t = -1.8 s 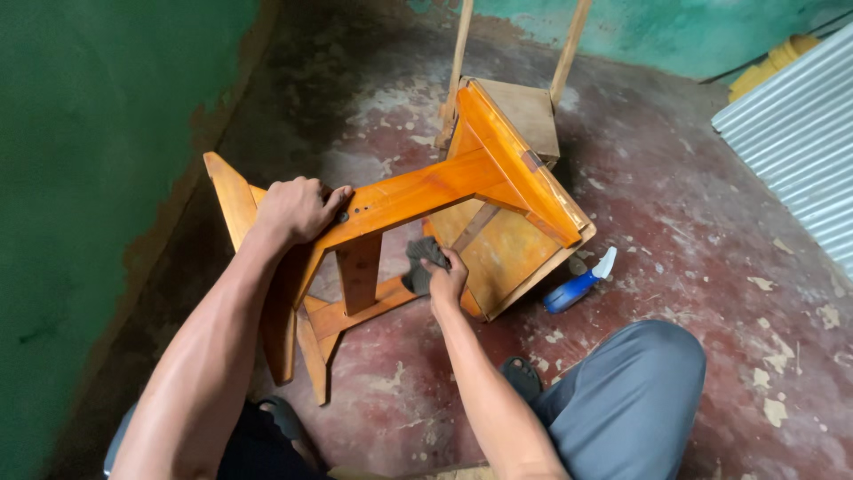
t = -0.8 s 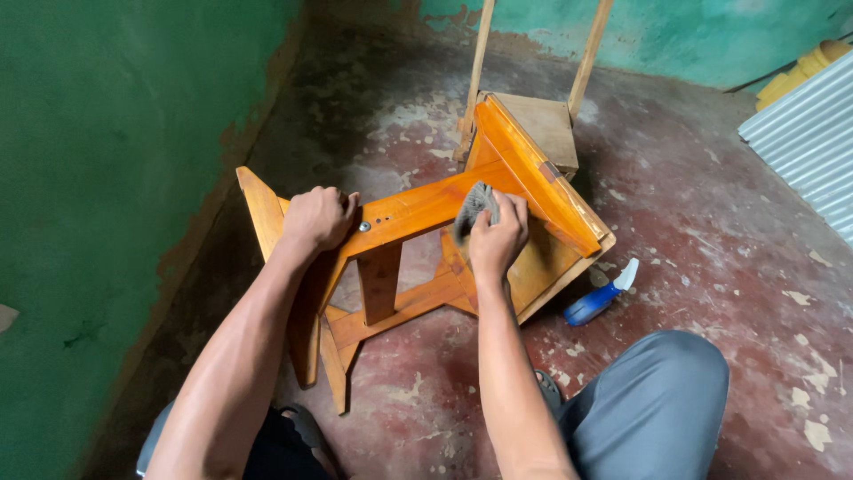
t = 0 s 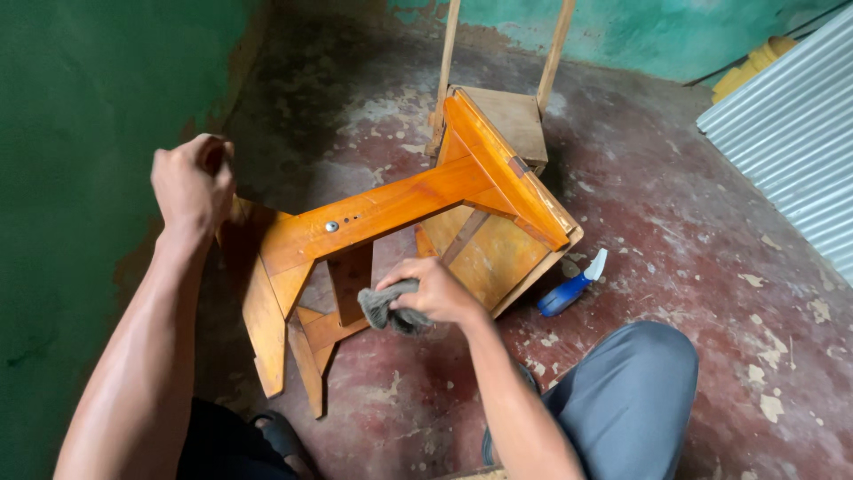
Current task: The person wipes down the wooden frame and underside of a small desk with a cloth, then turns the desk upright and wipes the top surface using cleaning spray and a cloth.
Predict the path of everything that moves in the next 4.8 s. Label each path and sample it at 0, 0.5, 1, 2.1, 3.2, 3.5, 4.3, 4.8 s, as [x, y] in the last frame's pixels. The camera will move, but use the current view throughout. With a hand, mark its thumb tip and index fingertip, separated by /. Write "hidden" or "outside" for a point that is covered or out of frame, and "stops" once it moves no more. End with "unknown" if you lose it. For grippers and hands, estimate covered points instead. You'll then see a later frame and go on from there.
grey knitted cloth: [393, 308] [493, 153] [448, 216] [435, 255] [403, 148] [396, 219] [390, 205] [404, 202]
left hand: [229, 143]/[218, 165] [377, 188]/[372, 152] [421, 223]/[430, 196] [387, 262]/[383, 231] [280, 135]/[293, 124] [287, 225]/[292, 215] [292, 194]/[275, 187] [377, 232]/[394, 188]
right hand: [394, 307]/[379, 289] [490, 133]/[493, 112] [509, 212]/[504, 142] [518, 260]/[512, 256] [534, 205]/[521, 196] [491, 261]/[487, 258] [499, 188]/[500, 177] [443, 233]/[421, 194]

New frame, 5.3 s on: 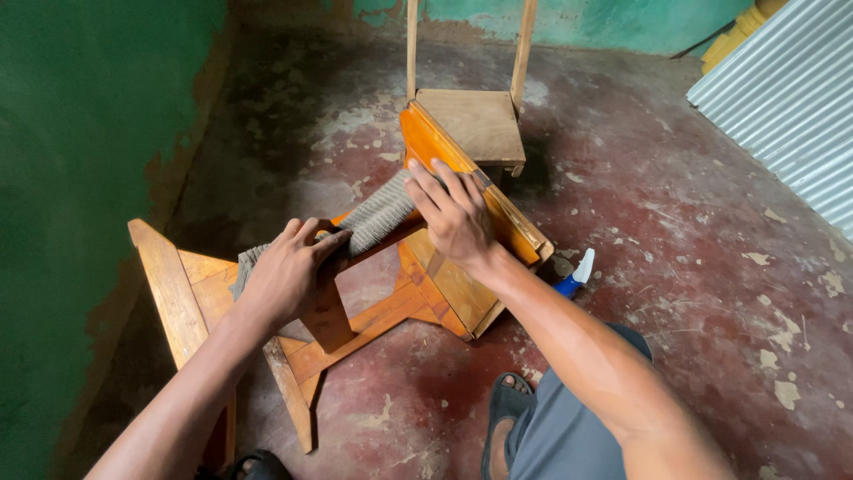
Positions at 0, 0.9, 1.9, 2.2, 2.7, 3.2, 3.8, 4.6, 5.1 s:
grey knitted cloth: [360, 227] [329, 241] [352, 203] [346, 209] [394, 115] [434, 200] [434, 201] [412, 194] [401, 190]
left hand: [341, 264]/[347, 233] [422, 211]/[389, 166] [407, 128]/[383, 141] [399, 112]/[381, 120] [398, 116]/[383, 117] [440, 222]/[450, 186] [423, 209]/[430, 179] [481, 236]/[487, 220] [469, 222]/[467, 211]
right hand: [429, 196]/[411, 181] [482, 201]/[488, 170] [484, 197]/[486, 170] [480, 196]/[482, 168] [480, 196]/[482, 167] [480, 197]/[482, 168] [483, 191]/[480, 167] [484, 189]/[473, 174] [480, 183]/[470, 170]

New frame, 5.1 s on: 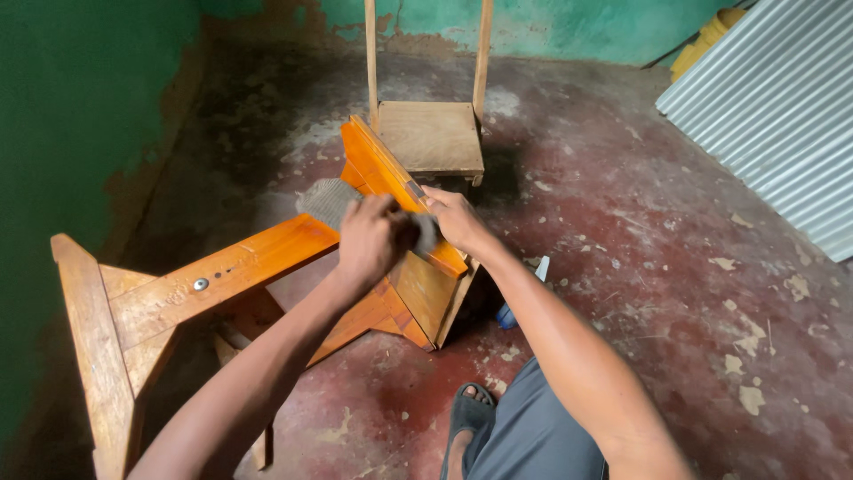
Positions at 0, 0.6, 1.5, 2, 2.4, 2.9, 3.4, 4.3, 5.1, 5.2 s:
grey knitted cloth: [341, 207] [374, 268] [391, 289] [387, 261] [386, 268] [372, 253] [382, 258] [405, 246] [448, 266] [450, 270]
left hand: [411, 234]/[409, 224] [451, 282]/[446, 259] [444, 278]/[434, 261] [382, 258]/[379, 252] [339, 250]/[343, 235] [356, 243]/[364, 232] [376, 264]/[386, 252] [409, 238]/[418, 239] [456, 259]/[451, 265] [456, 258]/[451, 265]

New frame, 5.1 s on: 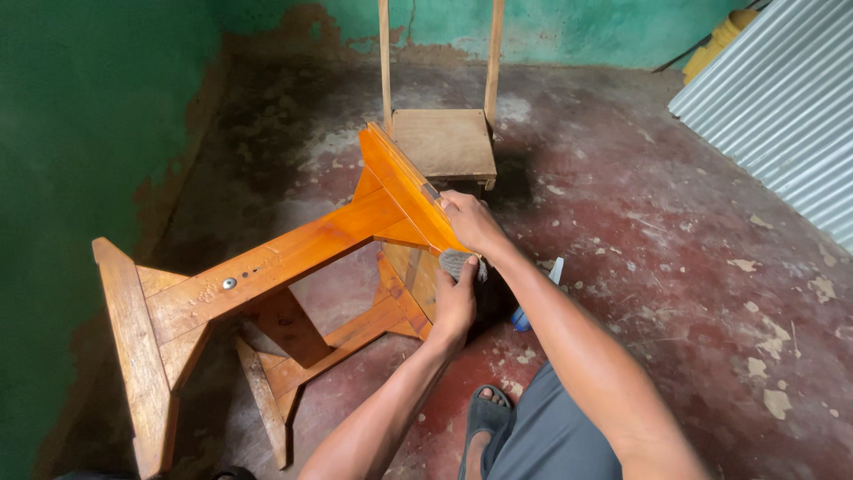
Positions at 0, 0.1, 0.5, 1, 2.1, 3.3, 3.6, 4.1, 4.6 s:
grey knitted cloth: [460, 265] [462, 269] [462, 266] [391, 288] [393, 228] [368, 247] [331, 256] [369, 231] [373, 229]
left hand: [469, 258]/[463, 264] [468, 257]/[463, 264] [458, 250]/[463, 246] [356, 237]/[371, 239] [365, 212]/[363, 195] [356, 224]/[349, 204] [319, 222]/[299, 212] [369, 204]/[349, 182] [359, 192]/[339, 180]

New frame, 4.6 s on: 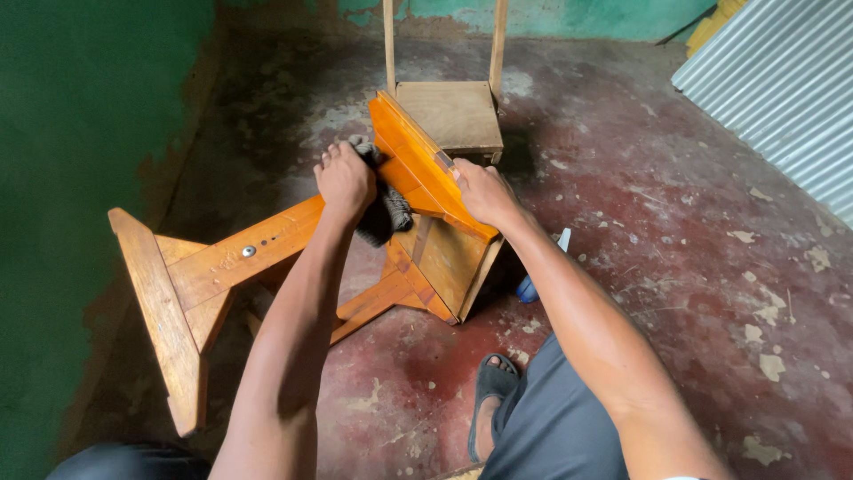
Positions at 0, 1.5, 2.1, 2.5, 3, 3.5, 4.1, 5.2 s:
grey knitted cloth: [381, 200] [384, 236] [389, 198] [385, 201] [396, 215] [456, 203] [446, 288] [342, 240]
left hand: [366, 162]/[345, 150] [426, 186]/[429, 174] [377, 116]/[365, 102] [378, 133]/[369, 103] [422, 179]/[421, 159] [456, 214]/[462, 205] [474, 246]/[482, 233] [330, 234]/[307, 207]
right hand: [455, 170]/[457, 171] [458, 170]/[454, 171] [454, 172]/[455, 158] [455, 175]/[452, 164] [463, 174]/[457, 159] [470, 160]/[459, 162] [476, 166]/[461, 159] [345, 268]/[333, 252]

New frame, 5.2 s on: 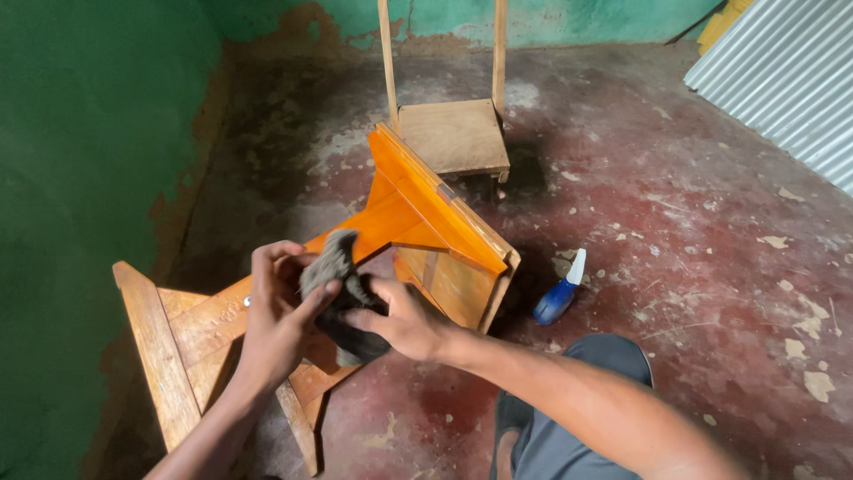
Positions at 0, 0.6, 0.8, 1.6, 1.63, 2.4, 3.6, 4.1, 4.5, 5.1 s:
grey knitted cloth: [341, 287] [311, 304] [310, 326] [355, 300] [374, 307] [387, 256] [411, 245] [362, 242] [334, 280] [334, 327]
left hand: [329, 282]/[305, 254] [339, 309]/[321, 294] [322, 295]/[284, 294] [262, 270]/[241, 276] [238, 260]/[217, 263] [256, 272]/[247, 286] [265, 272]/[264, 279] [263, 268]/[265, 277] [253, 270]/[255, 287] [252, 270]/[254, 291]
right hand: [345, 316]/[333, 298] [337, 349]/[303, 289] [336, 351]/[317, 329] [334, 280]/[322, 282] [343, 269]/[333, 265] [359, 227]/[375, 229] [388, 209]/[394, 220] [346, 247]/[352, 252] [313, 273]/[312, 271] [295, 294]/[293, 283]

